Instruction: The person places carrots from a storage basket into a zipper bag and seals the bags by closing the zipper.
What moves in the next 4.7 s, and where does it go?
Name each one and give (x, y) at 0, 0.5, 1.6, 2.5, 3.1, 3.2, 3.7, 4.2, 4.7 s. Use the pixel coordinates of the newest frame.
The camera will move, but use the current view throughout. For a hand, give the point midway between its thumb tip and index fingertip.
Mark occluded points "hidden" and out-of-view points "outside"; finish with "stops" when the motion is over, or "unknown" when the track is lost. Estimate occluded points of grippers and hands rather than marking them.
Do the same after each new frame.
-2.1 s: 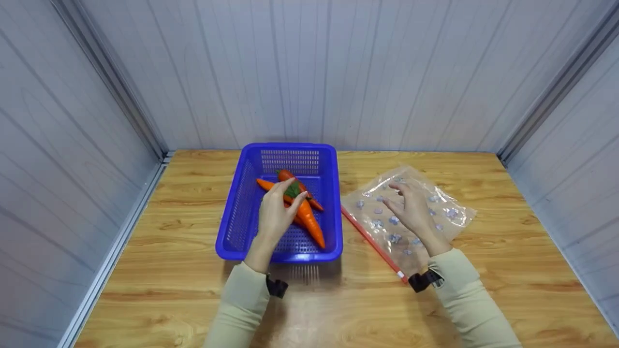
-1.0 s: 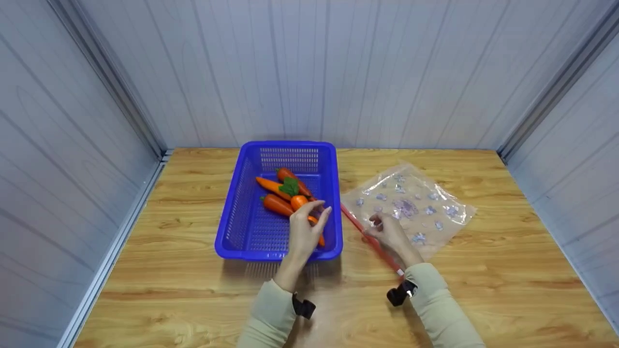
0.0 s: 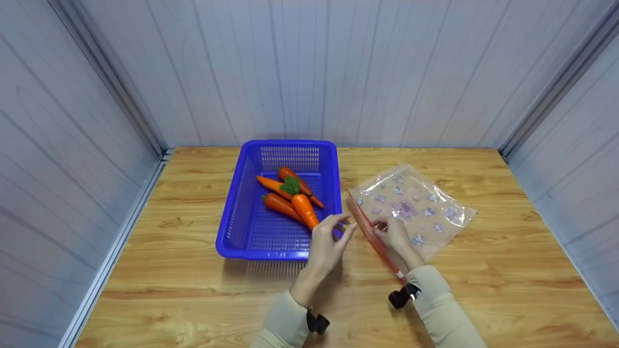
clear zipper bag with red seal: (408, 215) (408, 218) (403, 226) (390, 219) stops
left hand: (351, 219) (364, 220) (366, 216) (341, 214) (349, 212) (349, 211) (317, 192) (295, 185) (289, 192)
right hand: (370, 226) (371, 221) (374, 218) (404, 206) (398, 205) (397, 204) (397, 205) stops

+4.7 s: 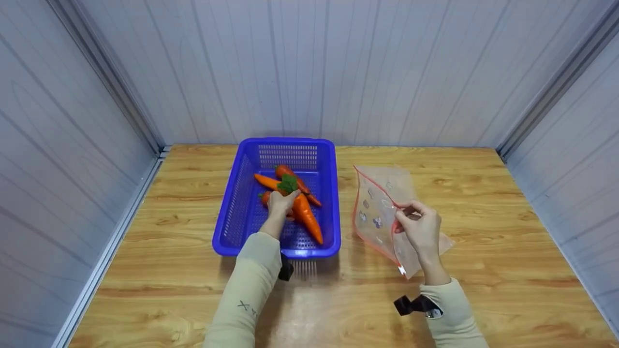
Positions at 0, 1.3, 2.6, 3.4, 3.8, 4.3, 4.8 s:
clear zipper bag with red seal: (391, 217) (392, 220) (389, 220) (389, 219) (392, 215) (391, 210) (393, 205)
large orange carrot with green leaves: (307, 216) (307, 216) (314, 190) (347, 199) (364, 209) (375, 214) (381, 220)
left hand: (287, 190) (291, 196) (299, 169) (327, 183) (349, 195) (364, 203) (362, 199)
right hand: (394, 208) (392, 209) (390, 209) (389, 207) (390, 203) (390, 196) (395, 189)

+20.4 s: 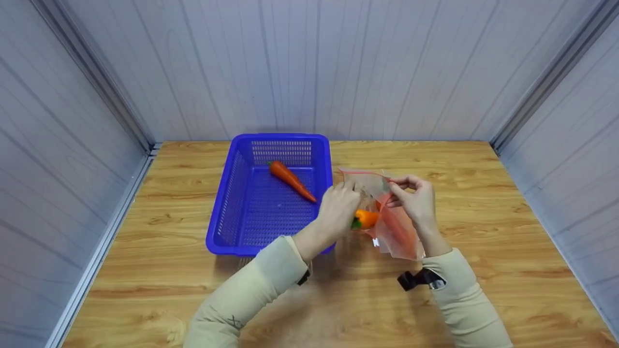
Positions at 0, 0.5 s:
left hand: (353, 193) (329, 177)

